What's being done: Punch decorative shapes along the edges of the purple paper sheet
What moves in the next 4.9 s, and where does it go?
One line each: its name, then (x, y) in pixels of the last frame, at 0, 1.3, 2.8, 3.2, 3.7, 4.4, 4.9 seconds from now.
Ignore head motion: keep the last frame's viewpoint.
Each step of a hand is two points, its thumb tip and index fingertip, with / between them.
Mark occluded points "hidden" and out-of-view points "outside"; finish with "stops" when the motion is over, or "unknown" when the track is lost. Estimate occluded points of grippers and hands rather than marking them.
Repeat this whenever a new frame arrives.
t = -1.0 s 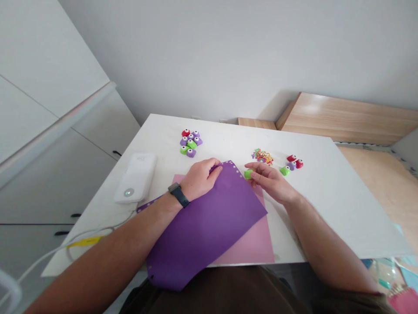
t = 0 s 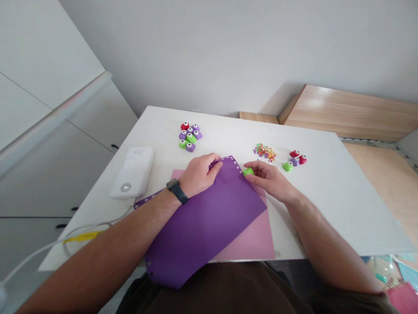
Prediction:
small green craft punch: (248, 172) (249, 172) (249, 173) (239, 186) (242, 195) (253, 170) (251, 172)
right hand: (247, 177)/(244, 168) (247, 176)/(245, 167) (247, 177)/(244, 168) (246, 177)/(245, 168) (240, 204)/(241, 190) (250, 177)/(250, 166) (247, 179)/(247, 172)

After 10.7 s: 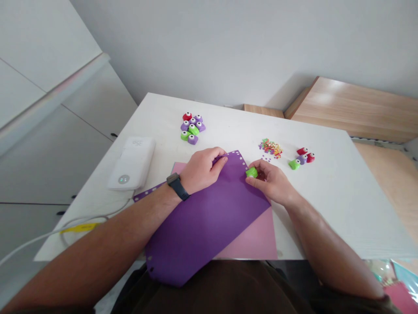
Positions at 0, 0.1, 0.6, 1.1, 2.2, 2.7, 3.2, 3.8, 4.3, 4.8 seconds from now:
small green craft punch: (251, 174) (253, 172) (263, 160) (266, 156) (267, 156) (264, 159) (264, 158) (267, 153) (269, 151) (273, 150)
right hand: (247, 179)/(248, 172) (248, 178)/(250, 171) (264, 160)/(260, 159) (269, 154)/(264, 156) (265, 163)/(265, 151) (262, 164)/(263, 153) (264, 163)/(265, 151) (267, 157)/(268, 147) (271, 153)/(268, 150) (279, 148)/(271, 152)

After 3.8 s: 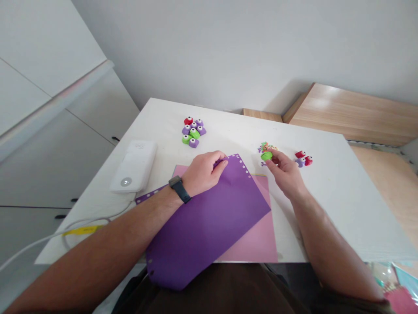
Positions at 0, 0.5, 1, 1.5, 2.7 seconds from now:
right hand: (267, 160)/(267, 150) (270, 156)/(267, 153) (278, 151)/(270, 155) (273, 153)/(272, 155) (273, 153)/(271, 155)

